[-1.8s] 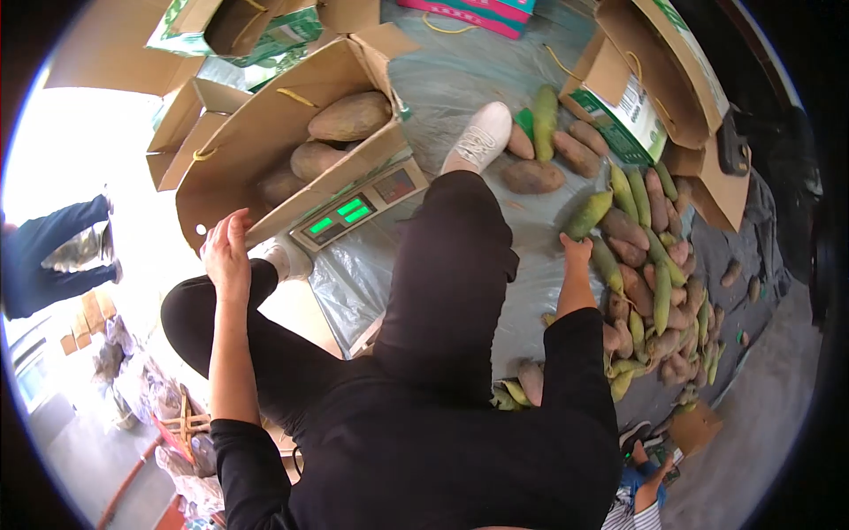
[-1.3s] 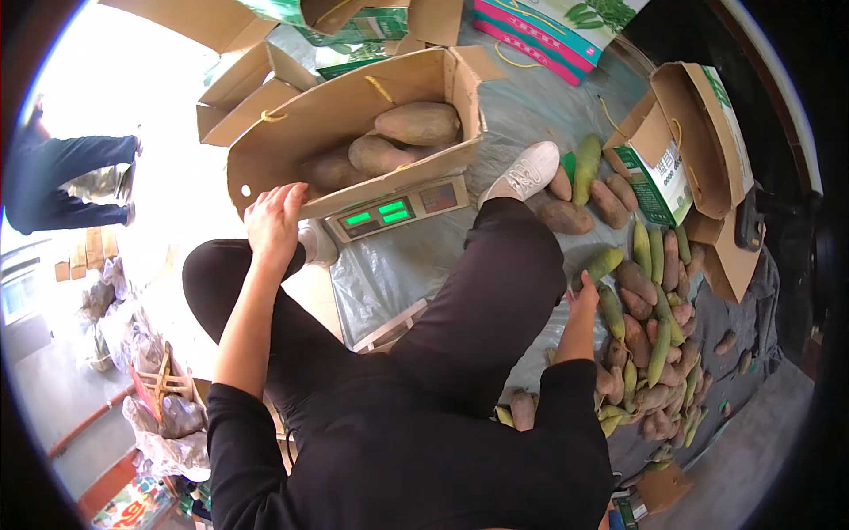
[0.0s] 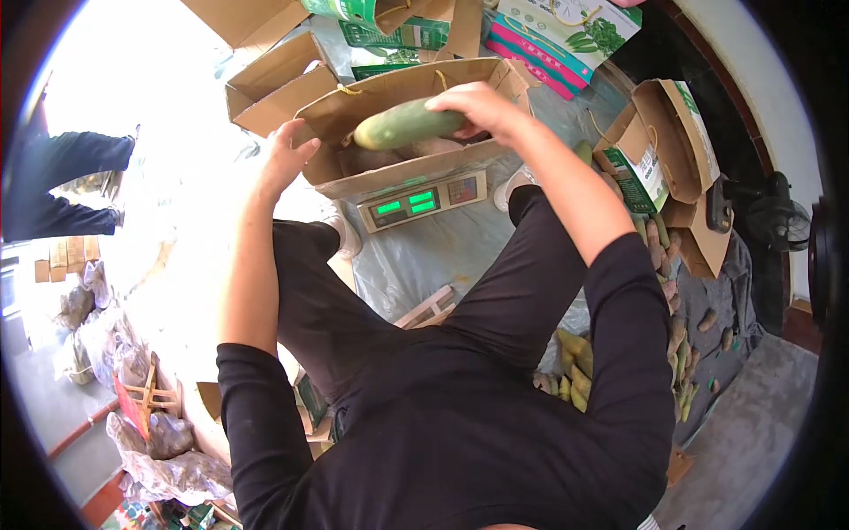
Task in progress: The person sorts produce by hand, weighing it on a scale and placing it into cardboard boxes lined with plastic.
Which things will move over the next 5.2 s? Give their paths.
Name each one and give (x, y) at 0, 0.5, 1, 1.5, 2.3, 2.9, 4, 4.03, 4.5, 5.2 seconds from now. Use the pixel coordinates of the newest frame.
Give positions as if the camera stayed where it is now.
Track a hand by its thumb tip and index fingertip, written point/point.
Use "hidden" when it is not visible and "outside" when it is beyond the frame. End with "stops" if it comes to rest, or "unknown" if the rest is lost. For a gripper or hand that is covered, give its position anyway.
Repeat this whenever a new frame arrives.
open cardboard produce box with yellow handles: (411, 126) (407, 133) (413, 133) (413, 133) (414, 128) (414, 114) (227, 294) (230, 299) (240, 322) (239, 331)
thick green radish: (409, 125) (392, 172) (392, 172) (392, 172) (385, 173) (377, 164) (226, 331) (229, 336) (237, 347) (237, 347)
left hand: (314, 140)/(300, 121) (306, 135)/(293, 118) (305, 131)/(292, 116) (305, 136)/(281, 123) (319, 152)/(316, 166) (308, 126)/(308, 142) (177, 344)/(184, 346) (181, 347)/(188, 350) (199, 354)/(190, 357) (260, 365)/(266, 357)
right hand: (432, 102)/(431, 109) (486, 79)/(486, 71) (515, 72)/(518, 72) (526, 82)/(530, 83) (509, 96)/(509, 107) (523, 100)/(519, 108) (254, 240)/(267, 244) (258, 249)/(272, 253) (278, 291)/(292, 278) (292, 281)/(299, 274)

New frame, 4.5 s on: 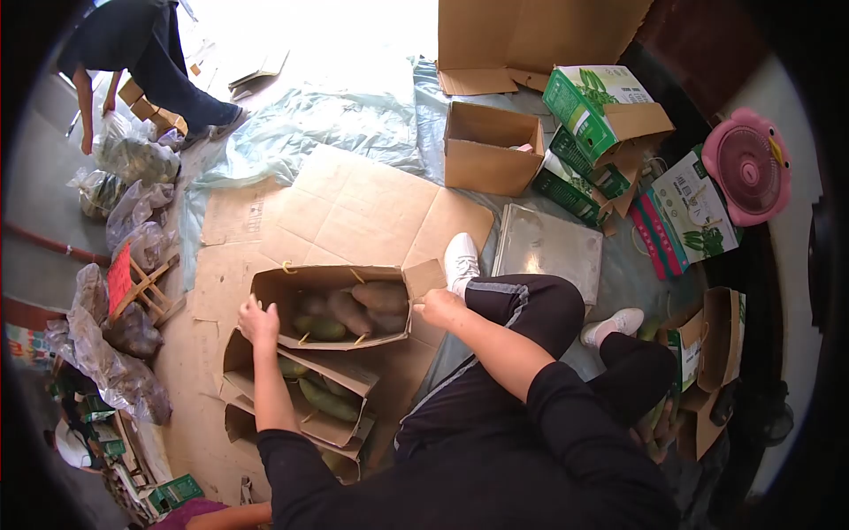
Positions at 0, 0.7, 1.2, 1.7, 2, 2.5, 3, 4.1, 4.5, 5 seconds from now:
open cardboard produce box with yellow handles: (334, 307) (326, 314) (319, 322) (308, 315) stops
green and white cardboard box with yellow handles: (720, 338) (720, 338) (720, 338) (720, 338) (720, 338) (720, 338) (720, 338) (720, 338) (718, 338) (706, 359)
left hand: (271, 306)/(256, 301) (339, 359)/(347, 355) (351, 370)/(348, 353) (401, 332)/(406, 319) (483, 306)/(493, 292) (612, 278)/(617, 268) (616, 276)/(618, 267) (611, 261)/(605, 252) (609, 256)/(603, 247) (603, 257)/(598, 246)
right hand: (415, 310)/(428, 306) (434, 310)/(439, 307) (427, 306)/(433, 301) (475, 247)/(468, 248) (628, 229)/(622, 222) (682, 330)/(679, 329) (677, 375)/(676, 375) (725, 373)/(719, 374) (727, 368)/(723, 370) (700, 401)/(700, 397)

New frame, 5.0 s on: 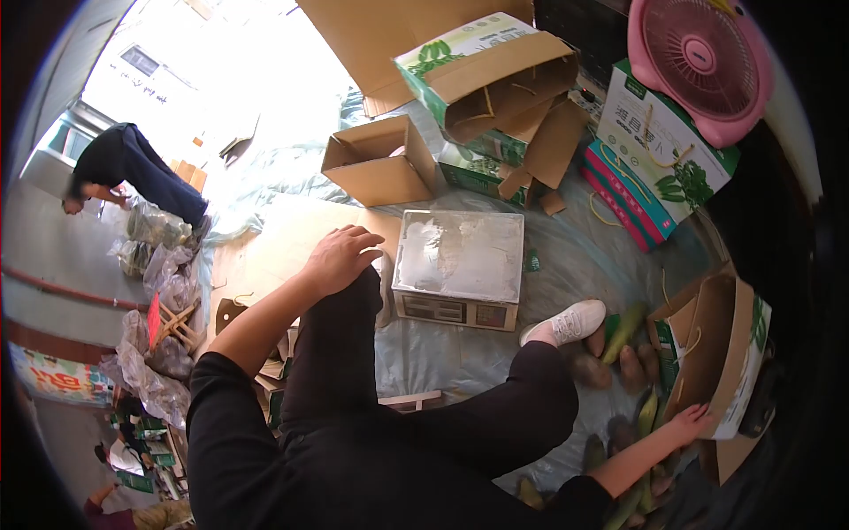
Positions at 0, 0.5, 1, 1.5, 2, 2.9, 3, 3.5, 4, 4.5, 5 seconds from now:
green and white cardboard box with yellow handles: (722, 355) (712, 369) (703, 376) (622, 227) (438, 213) (409, 221) (419, 224) (425, 226) (435, 228) (433, 231) (440, 227)
left hand: (375, 255)/(378, 243) (333, 260)/(337, 250) (299, 268)/(304, 259) (280, 273)/(285, 262) unknown
right hand: (706, 421)/(709, 413) (712, 428)/(719, 427) (730, 433)/(745, 421) (648, 353)/(662, 307) (385, 286)/(389, 280) (418, 260)/(414, 260) (448, 253)/(446, 255) (433, 267)/(435, 268) (439, 274)/(442, 275) (451, 274)/(450, 271) (448, 279)/(447, 279)

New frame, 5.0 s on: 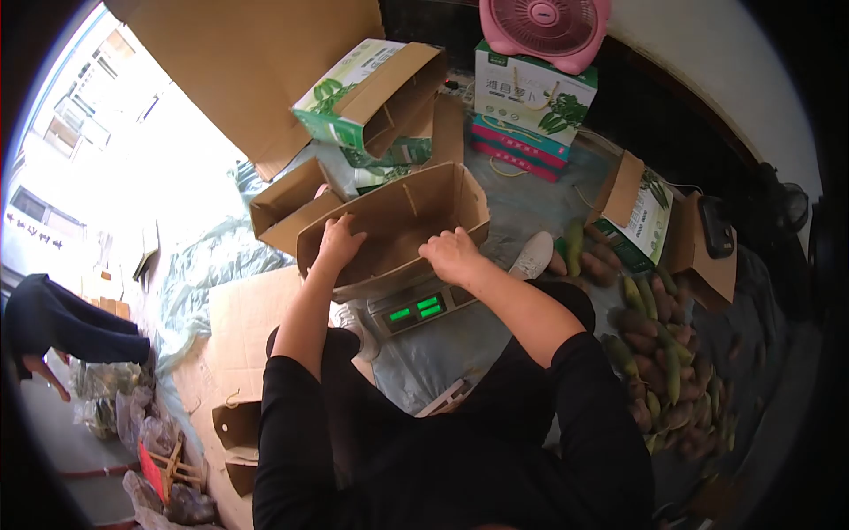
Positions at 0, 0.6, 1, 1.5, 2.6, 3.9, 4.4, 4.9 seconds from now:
tapered green radish: hidden hidden hidden (624, 424) (624, 424) (599, 417) (590, 416) (575, 370)
left hand: (363, 236)/(351, 217) (354, 240)/(358, 240) (367, 249)/(364, 237) (350, 293)/(350, 275) (346, 280)/(345, 264) (352, 268)/(344, 262) (361, 272)/(352, 268) (352, 294)/(358, 282)
right hand: (434, 257)/(431, 260) (431, 254)/(429, 257) (432, 254)/(427, 257) (418, 257)/(409, 243) (525, 398)/(523, 401) (606, 432)/(613, 421) (592, 425)/(603, 414) (574, 382)/(583, 367)

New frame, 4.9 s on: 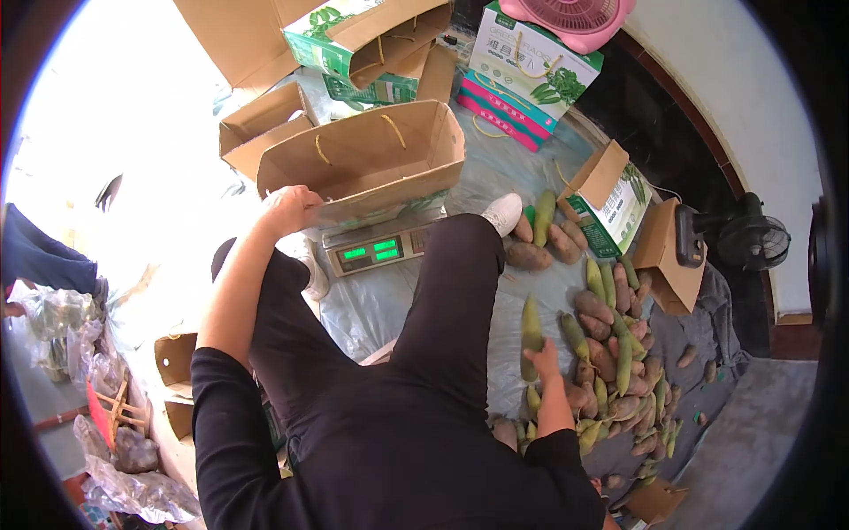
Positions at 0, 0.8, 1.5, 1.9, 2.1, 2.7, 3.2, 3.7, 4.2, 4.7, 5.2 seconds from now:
tapered green radish: (531, 337) (356, 138) (388, 174) stops
reddish-brown root vegetable: (504, 433) (504, 433) (504, 433) (504, 433) (505, 432) (506, 430) (507, 427) (496, 430) (490, 420) (533, 285) (377, 126)
right hand: (526, 351)/(537, 338) (395, 158)/(385, 128) (472, 172)/(471, 153) (510, 355)/(511, 349) (483, 405)/(484, 403) (494, 415)/(494, 411) (503, 441)/(519, 427) (504, 431)/(508, 425) (484, 429)/(500, 419) (524, 296)/(546, 270) (387, 150)/(387, 105)

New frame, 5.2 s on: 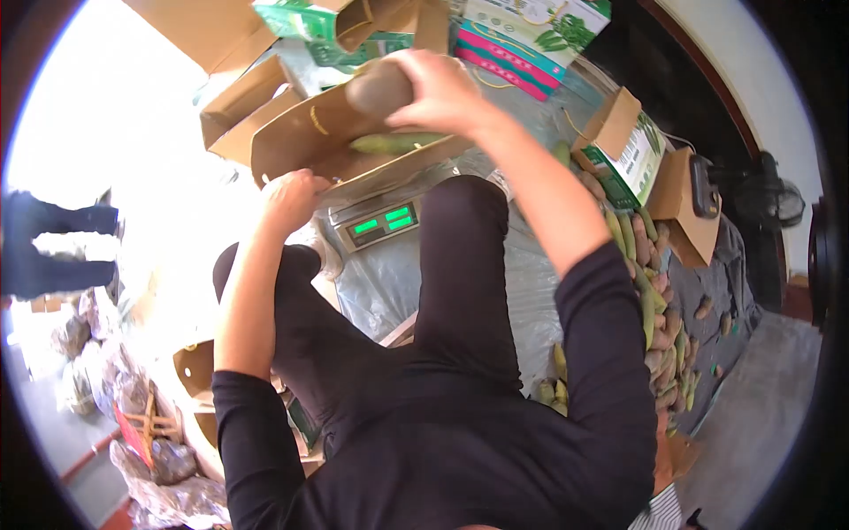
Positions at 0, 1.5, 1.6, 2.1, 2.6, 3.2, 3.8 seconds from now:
green and white cardboard box with yellow handles: (358, 139) (392, 126) (390, 125) (391, 123) (390, 118) (374, 124) (380, 121)
reddish-brown root vegetable: (379, 90) hidden hidden hidden hidden (362, 166) (362, 166)
plump brown root vegetable: hidden (544, 213) (542, 213) (541, 227) (538, 271) (554, 197) (317, 139)
left hand: (315, 194)/(327, 190) (332, 199)/(333, 178) (330, 199)/(330, 178) (340, 198)/(341, 176) (349, 195)/(348, 172) (326, 196)/(334, 188) (328, 193)/(336, 187)
right hand: (395, 117)/(389, 64) (563, 227)/(570, 210) (564, 222)/(568, 205) (560, 237)/(557, 216) (547, 270)/(541, 250) (545, 202)/(570, 172) (349, 155)/(343, 109)

